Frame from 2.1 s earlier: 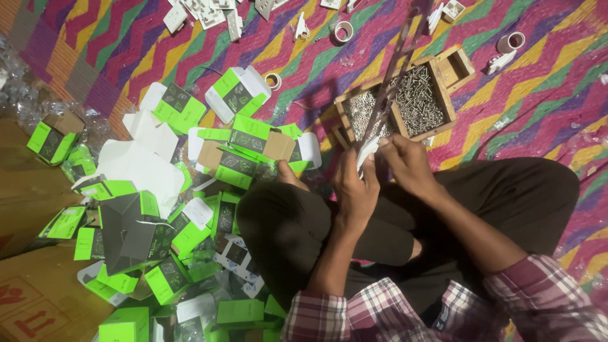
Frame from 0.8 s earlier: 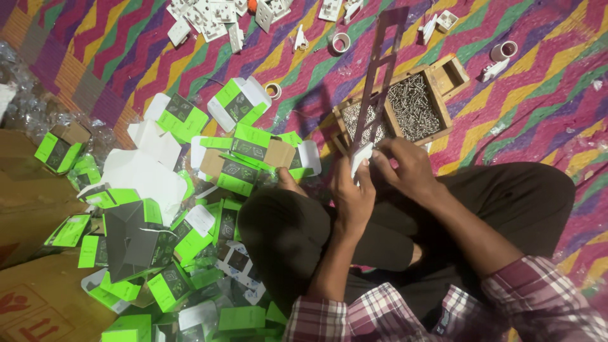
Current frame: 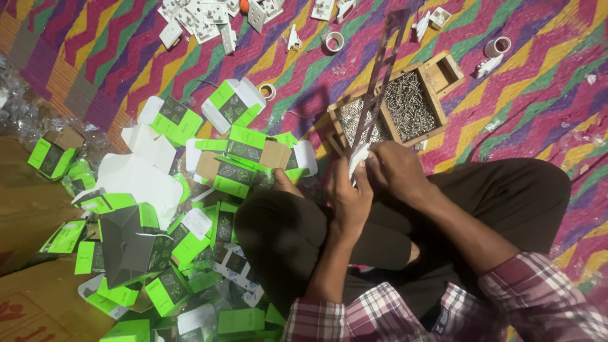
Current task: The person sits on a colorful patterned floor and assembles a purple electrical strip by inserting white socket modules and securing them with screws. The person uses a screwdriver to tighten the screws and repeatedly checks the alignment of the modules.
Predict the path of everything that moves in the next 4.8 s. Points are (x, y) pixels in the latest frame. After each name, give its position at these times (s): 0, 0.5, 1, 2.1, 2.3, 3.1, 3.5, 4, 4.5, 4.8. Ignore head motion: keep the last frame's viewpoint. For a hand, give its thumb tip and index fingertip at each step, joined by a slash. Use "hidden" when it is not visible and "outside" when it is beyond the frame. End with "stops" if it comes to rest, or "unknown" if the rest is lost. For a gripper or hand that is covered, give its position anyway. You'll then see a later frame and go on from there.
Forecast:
purple faceplate with white modules: (374, 97) (365, 98) (369, 99) (374, 100) (375, 103) (361, 104) (370, 101) stops

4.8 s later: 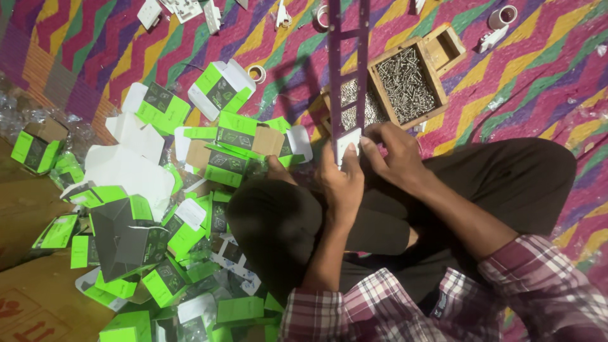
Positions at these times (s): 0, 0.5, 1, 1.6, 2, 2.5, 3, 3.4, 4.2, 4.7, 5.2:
purple faceplate with white modules: (349, 78) (352, 80) (324, 95) (329, 115) (316, 108) (327, 114) (344, 117) (348, 123) stops
left hand: (351, 145)/(343, 133) (354, 148)/(346, 136) (356, 143)/(337, 131) (335, 155)/(338, 138) (319, 143)/(328, 134) (330, 146)/(340, 136) (341, 149)/(348, 133) (344, 149)/(351, 137) (348, 151)/(355, 133) stops
right hand: (367, 140)/(370, 136) (363, 138)/(370, 140) (374, 123)/(372, 112) (365, 122)/(362, 113) (337, 135)/(336, 137) (349, 146)/(346, 144) (365, 155)/(361, 150) (369, 155)/(366, 148) (370, 150)/(366, 145) stops

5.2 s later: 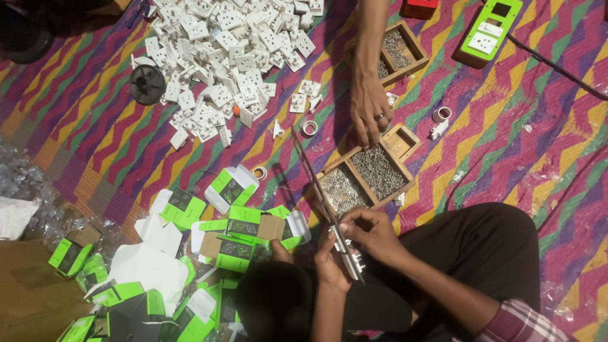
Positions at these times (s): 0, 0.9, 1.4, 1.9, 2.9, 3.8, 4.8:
right hand: (343, 228)/(341, 226) (350, 238)/(349, 235) (347, 235)/(346, 232) (345, 230)/(347, 229) (346, 232)/(344, 229) (347, 233)/(345, 230) (353, 226)/(344, 224)

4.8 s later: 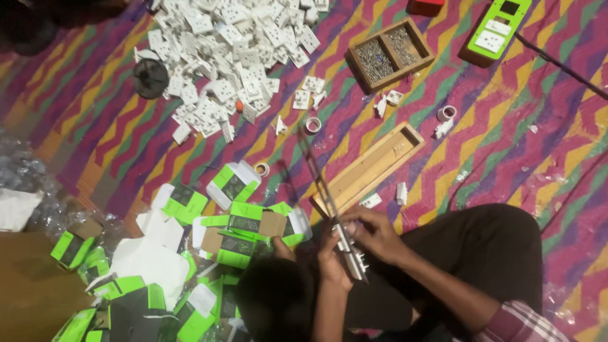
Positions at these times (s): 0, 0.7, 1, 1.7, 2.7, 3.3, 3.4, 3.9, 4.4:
purple faceplate with white modules: (332, 206) (331, 205) (328, 205) (333, 205) (296, 217) (313, 209) (312, 206) (324, 190) (318, 191)
wooden screw tray with a blue piece: (390, 54) (390, 54) (390, 54) (390, 54) (390, 54) (390, 54) (390, 54) (388, 53) (408, 92)
small screwdriver: hidden hidden hidden (320, 197) hidden (282, 109) (330, 108) hidden hidden
left hand: (336, 232)/(340, 219) (337, 231)/(343, 218) (334, 229)/(341, 218) (339, 232)/(347, 220) (306, 227)/(305, 221) (295, 231)/(301, 220) (295, 226)/(307, 215) (338, 206)/(327, 202) (336, 210)/(324, 201)
right hand: (350, 223)/(341, 221) (347, 224)/(343, 224) (348, 226)/(341, 222) (347, 226)/(343, 221) (308, 196)/(311, 183) (289, 122)/(294, 117) (331, 123)/(342, 119) (373, 74)/(375, 67) (411, 124)/(406, 119)

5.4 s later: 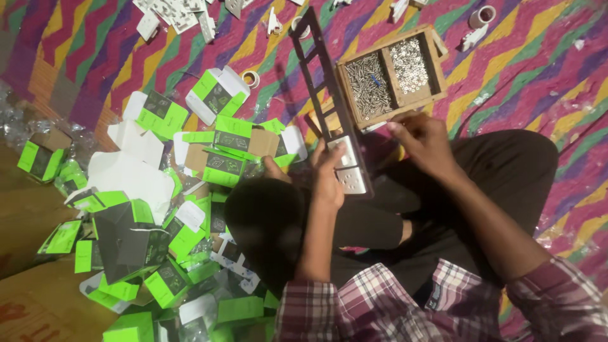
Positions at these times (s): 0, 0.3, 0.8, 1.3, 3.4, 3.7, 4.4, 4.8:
purple faceplate with white modules: (330, 106) (330, 113) (336, 122) (339, 129) (316, 66) (336, 71) (412, 170) (419, 168)
small screwdriver: (391, 129) (380, 124) (390, 116) (348, 123) hidden hidden (407, 184) (413, 172)
white socket module: outside outside outside outside outside (401, 53) (412, 202) (415, 189)
left hand: (343, 145)/(340, 132) (334, 152)/(341, 133) (334, 154)/(352, 130) (318, 153)/(349, 135) (323, 117)/(306, 106) (334, 126)/(315, 106) (397, 205)/(390, 154) (405, 202)/(396, 147)
right hand: (394, 127)/(396, 126) (400, 127)/(393, 118) (383, 145)/(385, 131) (355, 153)/(350, 146) unknown

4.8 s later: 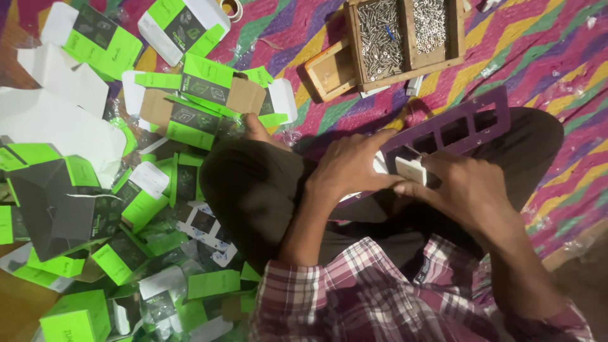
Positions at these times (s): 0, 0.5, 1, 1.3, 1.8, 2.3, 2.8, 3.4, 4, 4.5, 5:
purple faceplate with white modules: (420, 148) (429, 139) (436, 117) (424, 118) (459, 112) (441, 155) (443, 154) (445, 159) (453, 151) (454, 146) (451, 153)
small screwdriver: (418, 155) (436, 150) (436, 142) (446, 126) (478, 128) hidden hidden (404, 50) (446, 149) (435, 149) hidden
white socket module: (410, 171) (417, 175) (407, 161) (419, 144) (441, 143) (419, 166) (422, 163) (422, 170) (425, 168) stops
left hand: (400, 185)/(396, 122) (411, 186)/(411, 116) (404, 174)/(422, 132) (409, 167)/(408, 101) (413, 164)/(414, 127) (407, 177)/(407, 134) (417, 187)/(400, 146) (414, 186)/(402, 157) (415, 186)/(402, 161) (415, 186)/(403, 161) (411, 198)/(417, 153)
right hand: (400, 194)/(422, 165) (417, 197)/(436, 162) (417, 173)/(434, 164) (432, 148)/(440, 144) (438, 155)/(459, 148) (527, 162)/(544, 126) (402, 52)/(410, 43) (399, 69)/(404, 66) (438, 159)/(436, 153) (430, 161)/(428, 158) (537, 123)/(530, 136)

